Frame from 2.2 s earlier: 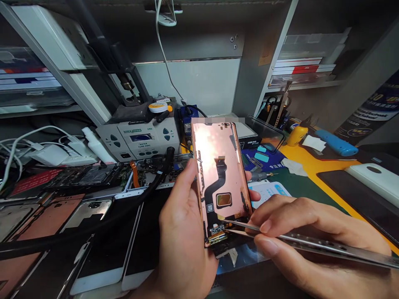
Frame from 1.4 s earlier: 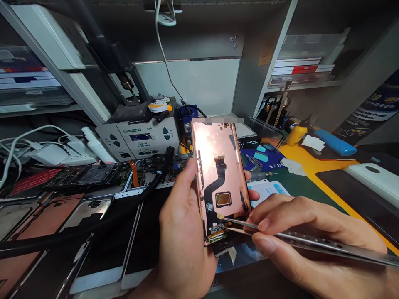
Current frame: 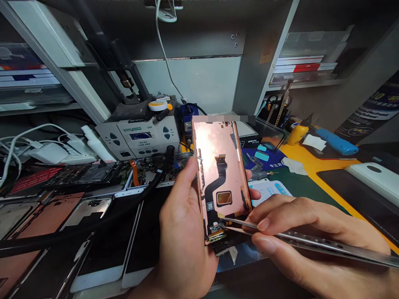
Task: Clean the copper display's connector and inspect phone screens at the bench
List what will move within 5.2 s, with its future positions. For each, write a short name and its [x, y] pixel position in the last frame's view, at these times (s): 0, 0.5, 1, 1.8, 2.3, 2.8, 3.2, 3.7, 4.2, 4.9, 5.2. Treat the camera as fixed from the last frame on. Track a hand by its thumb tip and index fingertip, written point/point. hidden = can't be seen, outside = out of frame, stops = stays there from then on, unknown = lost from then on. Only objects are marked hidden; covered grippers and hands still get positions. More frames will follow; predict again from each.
metal tweezers: [313, 243] [313, 243] [314, 243] [313, 242] [313, 243] [313, 242] [312, 248] [309, 254] [308, 266] [313, 271] [316, 273]
left hand: [200, 159]/[237, 161] [198, 159]/[236, 160] [198, 160]/[237, 162] [198, 159]/[238, 161] [198, 158]/[239, 161] [198, 161]/[236, 162] [196, 160]/[240, 159] [201, 160]/[237, 159] [195, 162]/[236, 153] [199, 161]/[225, 155] [195, 158]/[236, 150]
right hand: [253, 236]/[263, 240] [256, 235]/[265, 239] [253, 236]/[261, 239] [256, 237]/[264, 240] [254, 237]/[262, 238] [257, 236]/[264, 241] [258, 240]/[270, 248] [257, 243]/[258, 248] [257, 253]/[262, 257] [265, 260]/[267, 263] [261, 251]/[261, 256]

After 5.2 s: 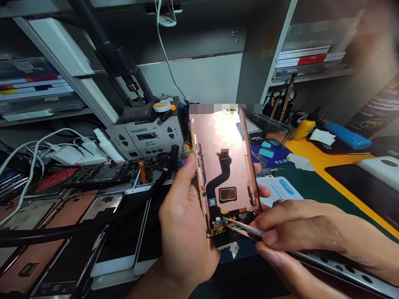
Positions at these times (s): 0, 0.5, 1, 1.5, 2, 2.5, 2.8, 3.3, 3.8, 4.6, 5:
metal tweezers: [313, 260] [323, 265] [327, 271] [332, 275] [330, 274] [346, 247] [344, 219] [339, 204] [317, 245] [307, 243] [303, 242]
left hand: [197, 155]/[237, 146] [196, 157]/[250, 155] [197, 157]/[249, 158] [199, 159]/[249, 157] [202, 158]/[251, 159] [201, 157]/[251, 156] [200, 153]/[240, 149] [196, 153]/[238, 147] [196, 155]/[240, 153] [197, 157]/[243, 157] [198, 157]/[243, 157]
right hand: [261, 241]/[260, 244] [269, 244]/[265, 255] [269, 240]/[271, 254] [271, 244]/[272, 261] [273, 246]/[277, 263] [278, 229]/[273, 226] [273, 204]/[269, 200] [263, 201]/[263, 188] [270, 224]/[266, 233] [265, 231]/[263, 237] [263, 232]/[260, 236]

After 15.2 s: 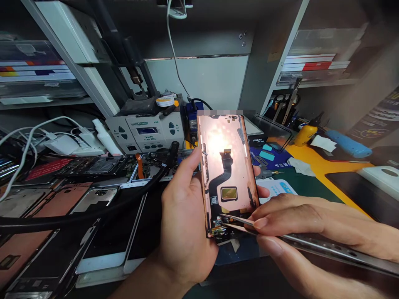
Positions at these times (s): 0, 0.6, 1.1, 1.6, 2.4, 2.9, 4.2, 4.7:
right hand: [263, 233]/[261, 236] [262, 233]/[261, 235] [260, 234]/[257, 240] [265, 235]/[261, 241] [257, 235]/[258, 238] [257, 237]/[256, 237] [262, 232]/[260, 236] [259, 241]/[256, 241]

